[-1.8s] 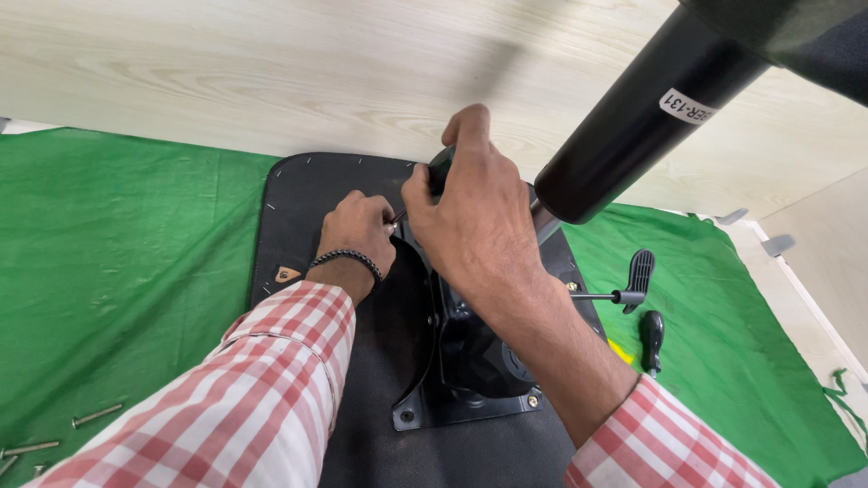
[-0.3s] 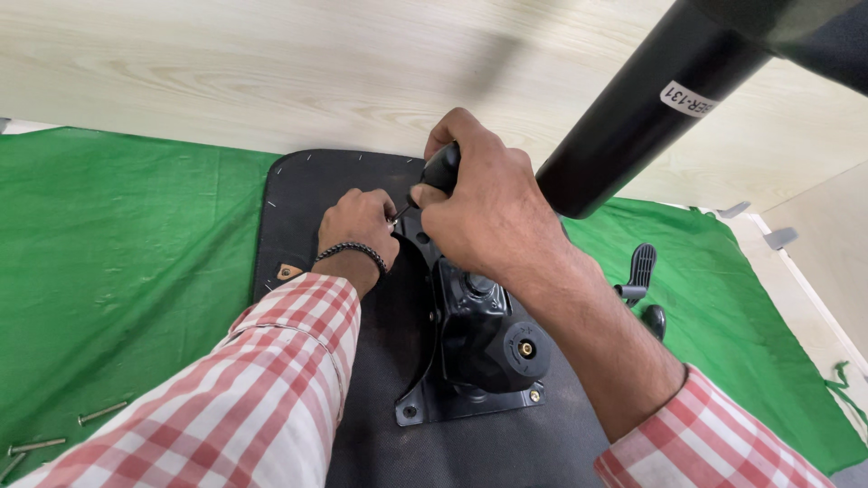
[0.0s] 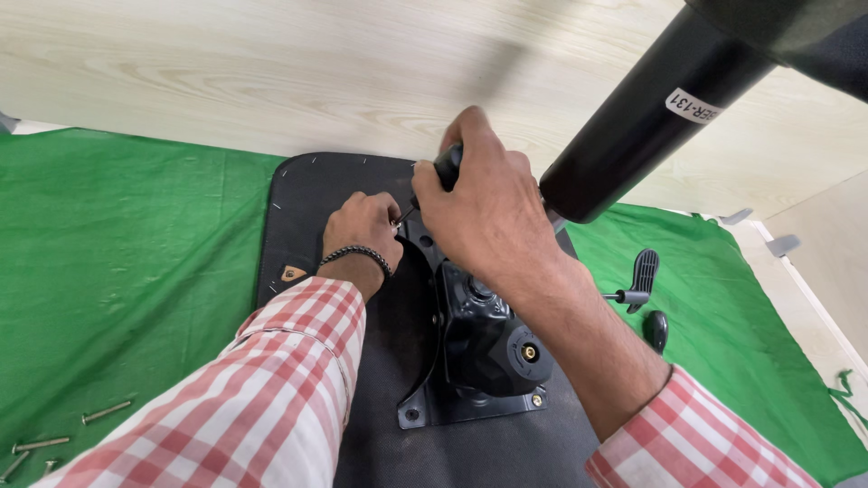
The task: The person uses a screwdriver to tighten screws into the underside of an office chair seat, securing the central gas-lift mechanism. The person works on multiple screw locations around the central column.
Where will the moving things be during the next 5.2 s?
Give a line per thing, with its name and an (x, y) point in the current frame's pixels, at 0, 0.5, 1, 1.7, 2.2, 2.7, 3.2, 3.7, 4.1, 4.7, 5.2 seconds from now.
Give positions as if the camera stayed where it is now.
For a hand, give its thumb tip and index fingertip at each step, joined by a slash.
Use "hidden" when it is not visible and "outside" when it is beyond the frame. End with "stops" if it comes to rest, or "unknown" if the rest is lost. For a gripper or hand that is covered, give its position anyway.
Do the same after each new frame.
black-handled screwdriver: (437, 176) (434, 182) (434, 177) (438, 177) (442, 179) (439, 181) (445, 178) (446, 178) (427, 198) (425, 200) (437, 181)
right hand: (426, 167)/(450, 160) (410, 186)/(464, 176) (426, 178)/(470, 156) (423, 170)/(437, 165) (423, 170)/(462, 175) (419, 194)/(449, 135) (442, 181)/(476, 161) (430, 188)/(443, 144) (439, 169)/(468, 147) (433, 165)/(468, 144) (446, 180)/(464, 137)

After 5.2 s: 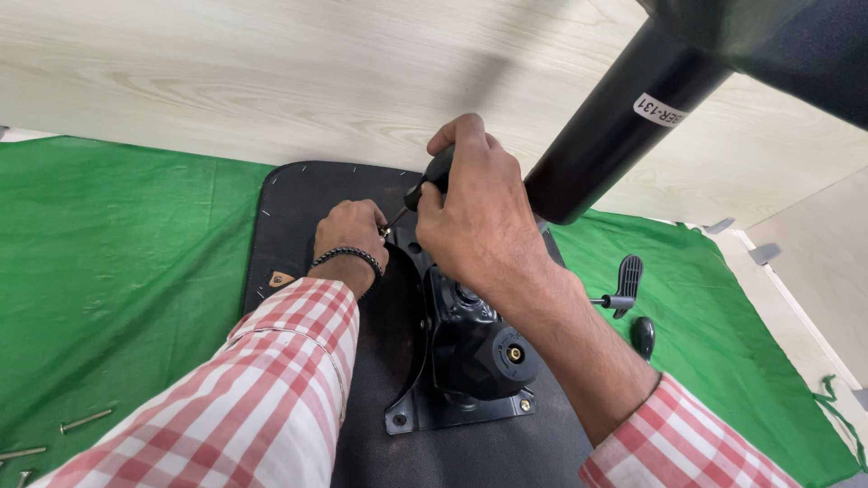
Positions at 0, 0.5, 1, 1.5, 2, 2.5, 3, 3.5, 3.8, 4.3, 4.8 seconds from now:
left hand: (378, 241)/(378, 228) (377, 245)/(377, 229) (380, 239)/(380, 226) (399, 224)/(393, 224) (402, 227)/(379, 239) (405, 216)/(392, 223) (413, 211)/(402, 214) (413, 218)/(398, 222) (422, 221)/(397, 228) (417, 216)/(406, 213) (412, 214)/(403, 217)
right hand: (430, 186)/(448, 144) (407, 187)/(426, 143) (399, 183)/(412, 149) (435, 194)/(401, 120) (445, 172)/(438, 115) (402, 167)/(423, 108) (443, 173)/(453, 117) (433, 163)/(437, 103) (422, 171)/(429, 138) (424, 164)/(451, 108) (435, 178)/(449, 122)

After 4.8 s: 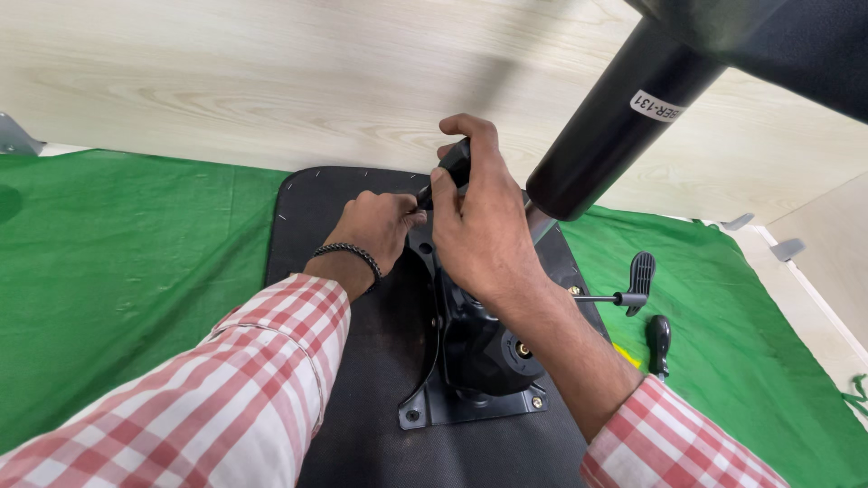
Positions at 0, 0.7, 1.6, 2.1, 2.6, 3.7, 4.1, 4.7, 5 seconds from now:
right hand: (444, 181)/(456, 126) (422, 167)/(458, 157) (425, 170)/(455, 160) (449, 187)/(465, 130) (452, 179)/(448, 107) (429, 167)/(437, 110) (455, 180)/(455, 114) (445, 163)/(451, 87) (425, 167)/(437, 108)

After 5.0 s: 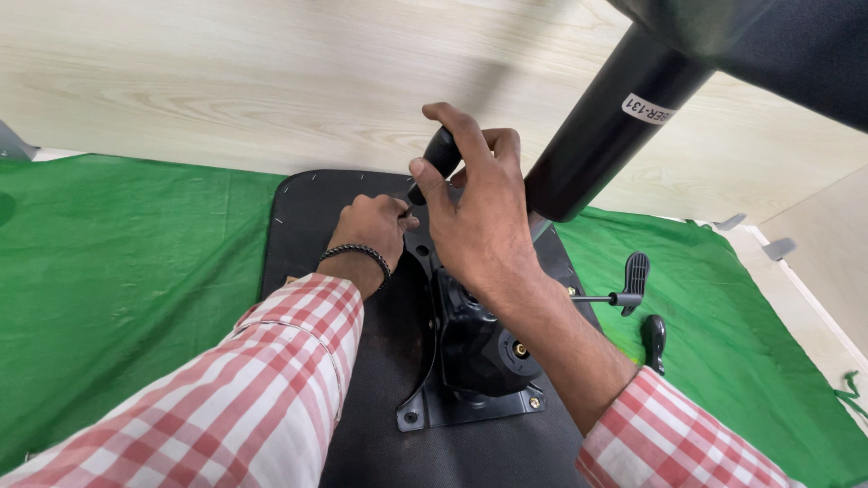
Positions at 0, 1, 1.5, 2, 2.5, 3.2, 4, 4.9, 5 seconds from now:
black-handled screwdriver: (426, 179) (413, 198) (425, 213) (428, 214) (424, 219) (392, 255) (331, 385) (359, 426) (371, 432)
silver screw with washer: hidden hidden hidden (392, 237) (378, 229) (285, 300) (139, 409) (112, 415) (108, 416)
left hand: (415, 218)/(408, 216) (410, 230)/(401, 237) (394, 232)/(387, 239) (388, 239)/(389, 232) (385, 228)/(385, 228) (364, 308)/(355, 298) (143, 407)/(142, 400) (170, 418)/(154, 399) (224, 397)/(213, 385)
right hand: (420, 168)/(432, 110) (396, 207)/(424, 167) (413, 226)/(436, 182) (421, 231)/(440, 186) (419, 227)/(442, 185) (394, 255)/(416, 213) (379, 372)/(385, 389) (416, 415)/(408, 433) (429, 418)/(417, 445)

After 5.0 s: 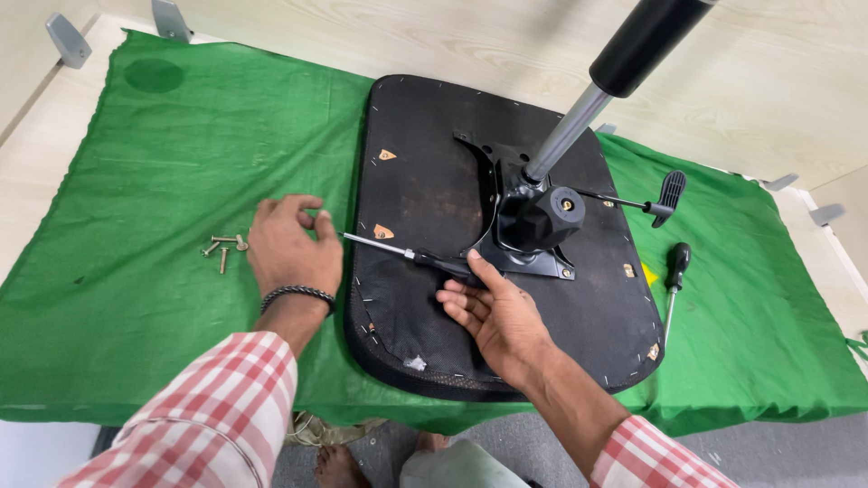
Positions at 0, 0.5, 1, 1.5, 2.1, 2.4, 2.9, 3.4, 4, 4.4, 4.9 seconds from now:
black-handled screwdriver: (427, 260) (476, 264) (587, 261) (640, 240) (621, 230) (620, 230) (609, 214) (608, 211) (614, 224) stops
silver screw: (567, 272) (567, 272) (567, 272) (567, 272) (567, 272) (567, 272) (570, 240) hidden hidden hidden hidden
left hand: (323, 215)/(315, 205) (436, 259)/(433, 254) (521, 263)/(521, 254) (533, 266)/(535, 248) (526, 270)/(529, 250) (528, 270)/(530, 251) (532, 267)/(532, 232) (565, 239)/(551, 240) (562, 245)/(556, 244) (578, 250)/(563, 243) (570, 247)/(559, 249)
right hand: (474, 254)/(459, 279) (530, 254)/(511, 276) (651, 250)/(618, 260) (679, 231)/(675, 232) (642, 221)/(651, 215) (643, 219)/(652, 213) (623, 209)/(624, 203) (615, 219)/(614, 201) (620, 204)/(658, 211) (625, 226)/(645, 215) (621, 202)/(672, 211)

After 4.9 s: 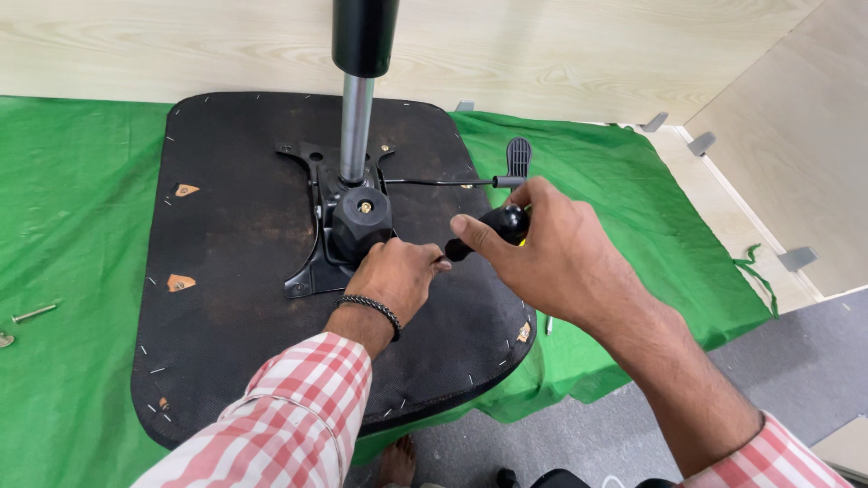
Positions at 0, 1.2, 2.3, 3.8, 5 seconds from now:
left hand: (444, 266)/(438, 267) (450, 262)/(441, 271) (446, 261)/(438, 270) (410, 303)/(422, 258) (412, 301)/(410, 270)
right hand: (454, 222)/(518, 214) (456, 242)/(473, 224) (464, 227)/(517, 219) (471, 238)/(510, 235) (477, 245)/(487, 197)

